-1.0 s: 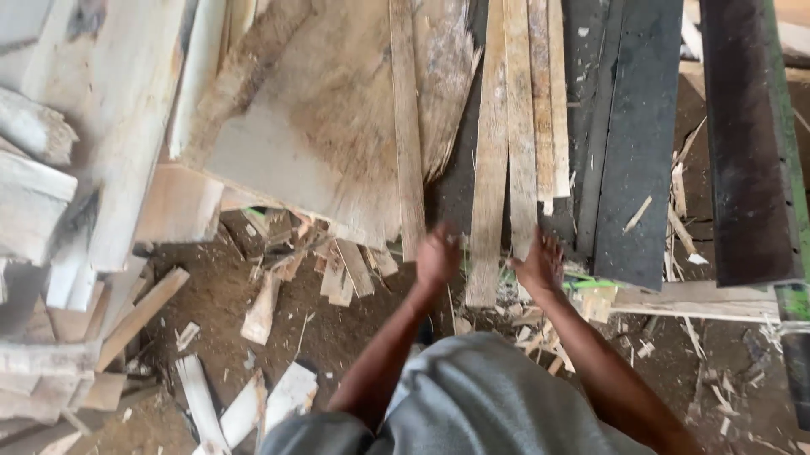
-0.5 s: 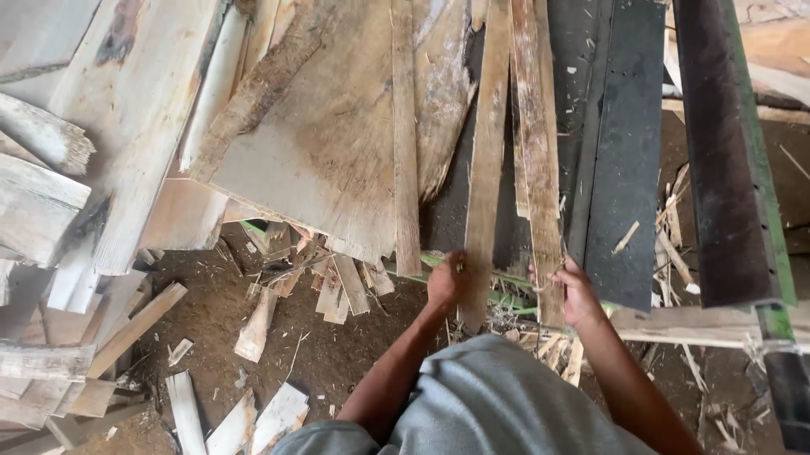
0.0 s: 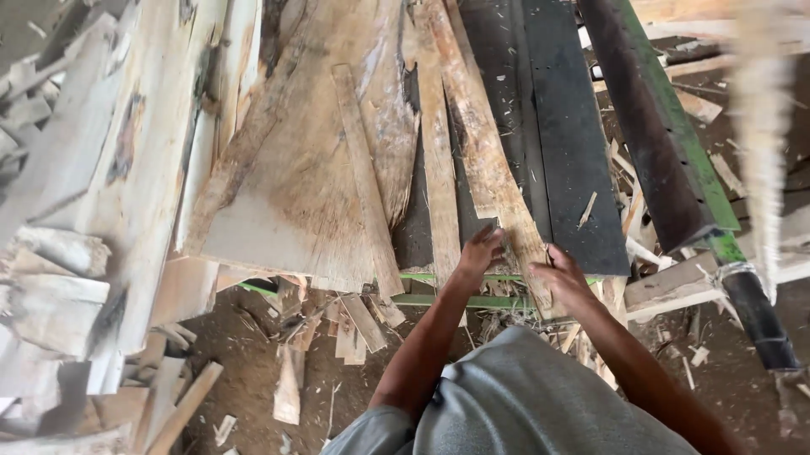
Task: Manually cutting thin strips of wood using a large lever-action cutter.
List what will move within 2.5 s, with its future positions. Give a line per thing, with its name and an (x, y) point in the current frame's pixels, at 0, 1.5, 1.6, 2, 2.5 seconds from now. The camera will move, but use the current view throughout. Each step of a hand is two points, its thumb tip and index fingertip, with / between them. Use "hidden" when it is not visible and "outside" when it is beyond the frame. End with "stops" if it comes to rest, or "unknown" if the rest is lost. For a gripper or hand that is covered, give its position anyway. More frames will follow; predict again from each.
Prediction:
long brown mottled wood strip: (481, 142) (489, 171) (472, 189) (440, 199) (353, 245)
right hand: (530, 265)/(553, 244) (497, 189)/(488, 201) (489, 190)/(479, 191) (462, 180)/(451, 190) (468, 252)/(454, 252)

